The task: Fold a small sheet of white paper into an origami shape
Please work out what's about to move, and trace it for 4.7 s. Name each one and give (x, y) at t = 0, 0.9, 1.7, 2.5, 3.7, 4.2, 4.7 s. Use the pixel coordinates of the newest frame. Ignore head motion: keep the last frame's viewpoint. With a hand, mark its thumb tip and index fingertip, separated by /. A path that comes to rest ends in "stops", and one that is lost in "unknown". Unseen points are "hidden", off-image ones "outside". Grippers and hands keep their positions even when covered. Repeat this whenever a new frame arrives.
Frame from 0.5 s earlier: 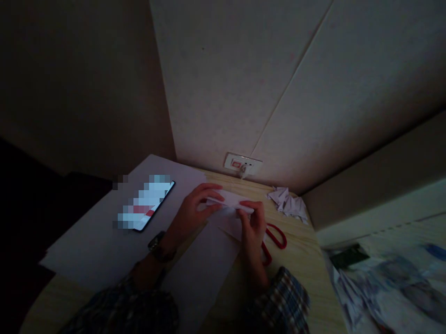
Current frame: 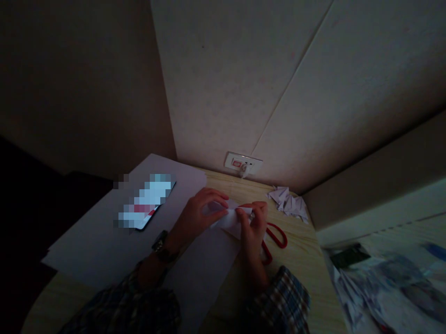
small folded white paper: (230, 214) (225, 215) (226, 210) (223, 204) (224, 206) (217, 199) (221, 208)
left hand: (228, 210)/(227, 209) (223, 207)/(223, 195) (223, 205)/(218, 184) (224, 199)/(219, 195) (222, 203)/(220, 195) (220, 199)/(212, 189) (224, 205)/(224, 201)
right hand: (240, 208)/(240, 213) (234, 209)/(236, 215) (238, 208)/(240, 212) (235, 210)/(233, 203) (235, 209)/(237, 203) (223, 213)/(225, 218) (227, 211)/(229, 213)

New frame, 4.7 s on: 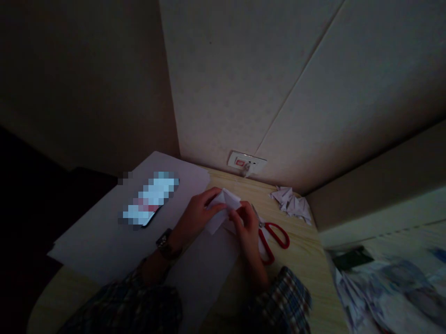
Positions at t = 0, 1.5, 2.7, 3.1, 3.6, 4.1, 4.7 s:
small folded white paper: (224, 207) (226, 197) (229, 197) (228, 199) stops
left hand: (227, 204)/(227, 199) (224, 196)/(216, 187) (230, 209)/(220, 187) (227, 206)/(219, 186) (224, 198)/(217, 185) (226, 202)/(223, 197) (225, 205)/(224, 196)
right hand: (230, 210)/(231, 212) (228, 210)/(231, 210) (240, 206)/(241, 209) (237, 207)/(242, 203) (230, 209)/(232, 208) (229, 209)/(231, 209) (232, 209)/(230, 211)

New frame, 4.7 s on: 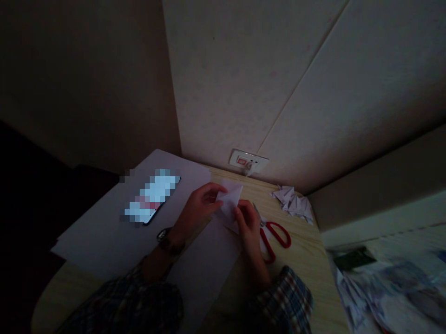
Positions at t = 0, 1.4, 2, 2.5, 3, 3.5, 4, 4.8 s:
left hand: (226, 203)/(226, 194) (226, 199)/(231, 200) (224, 196)/(224, 187) (223, 195)/(217, 181) (225, 194)/(220, 185) (224, 196)/(220, 189) (225, 199)/(223, 189) (229, 206)/(230, 194)
right hand: (233, 207)/(232, 210) (237, 207)/(236, 207) (239, 211)/(230, 205) (238, 211)/(238, 200) (240, 211)/(232, 206) (241, 212)/(232, 208) (235, 209)/(232, 205) (228, 211)/(228, 214)

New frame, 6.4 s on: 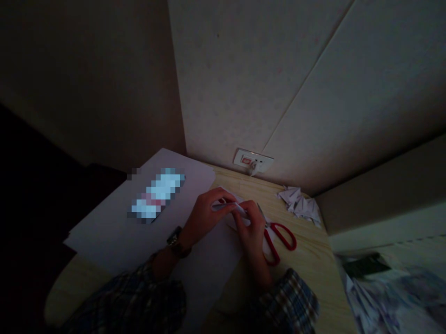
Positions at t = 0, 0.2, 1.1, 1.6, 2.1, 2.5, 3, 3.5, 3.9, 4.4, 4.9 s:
left hand: (235, 204)/(235, 205) (234, 203)/(234, 207) (235, 202)/(233, 207) (237, 203)/(234, 208) (238, 204)/(234, 209) (233, 199)/(231, 204) (232, 199)/(230, 202) (233, 201)/(232, 202) (232, 200)/(235, 191) (235, 208)/(240, 188) (234, 206)/(236, 183)
right hand: (234, 208)/(234, 213) (234, 209)/(232, 213) (237, 208)/(234, 216) (239, 209)/(233, 216) (239, 209)/(236, 215) (241, 207)/(238, 211) (242, 207)/(239, 212) (240, 207)/(238, 211) (240, 205)/(239, 212) (245, 204)/(241, 205) (241, 207)/(242, 198)

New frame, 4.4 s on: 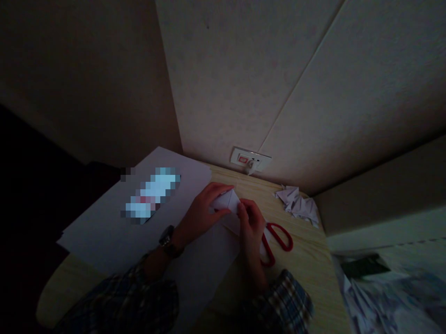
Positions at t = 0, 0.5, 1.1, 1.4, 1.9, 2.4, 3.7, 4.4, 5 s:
small folded white paper: (227, 201) (228, 200) (228, 198) (229, 198) (230, 197) (232, 201) (229, 198) (226, 194) (234, 208)
left hand: (230, 208)/(235, 188) (228, 206)/(231, 183) (227, 203)/(225, 196) (226, 200)/(222, 201) (225, 202)/(225, 190) (218, 191)/(219, 198) (218, 194)/(223, 185) (207, 204)/(221, 182) (212, 207)/(226, 197)
right hand: (240, 204)/(236, 205) (236, 207)/(237, 198) (235, 207)/(236, 208) (237, 207)/(237, 208) (236, 207)/(237, 206) (251, 206)/(244, 218) (244, 204)/(245, 202) (236, 210)/(238, 199) (256, 204)/(252, 207)

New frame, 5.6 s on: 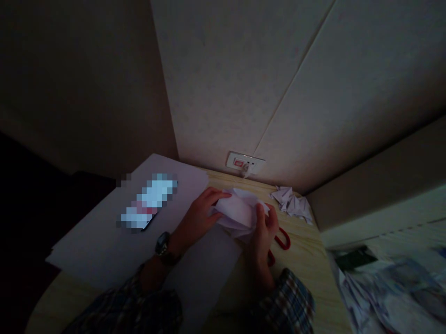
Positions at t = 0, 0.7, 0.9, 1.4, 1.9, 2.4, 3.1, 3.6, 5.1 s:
small folded white paper: (238, 212) (233, 213) (232, 210) (224, 201) (224, 202) (227, 203) (226, 202) (224, 198) (226, 202)
left hand: (220, 211)/(232, 198) (226, 208)/(225, 207) (223, 202)/(223, 204) (215, 195)/(214, 201) (215, 196)/(216, 201) (217, 200)/(216, 205) (213, 196)/(217, 200) (210, 192)/(212, 196) (216, 193)/(218, 194)

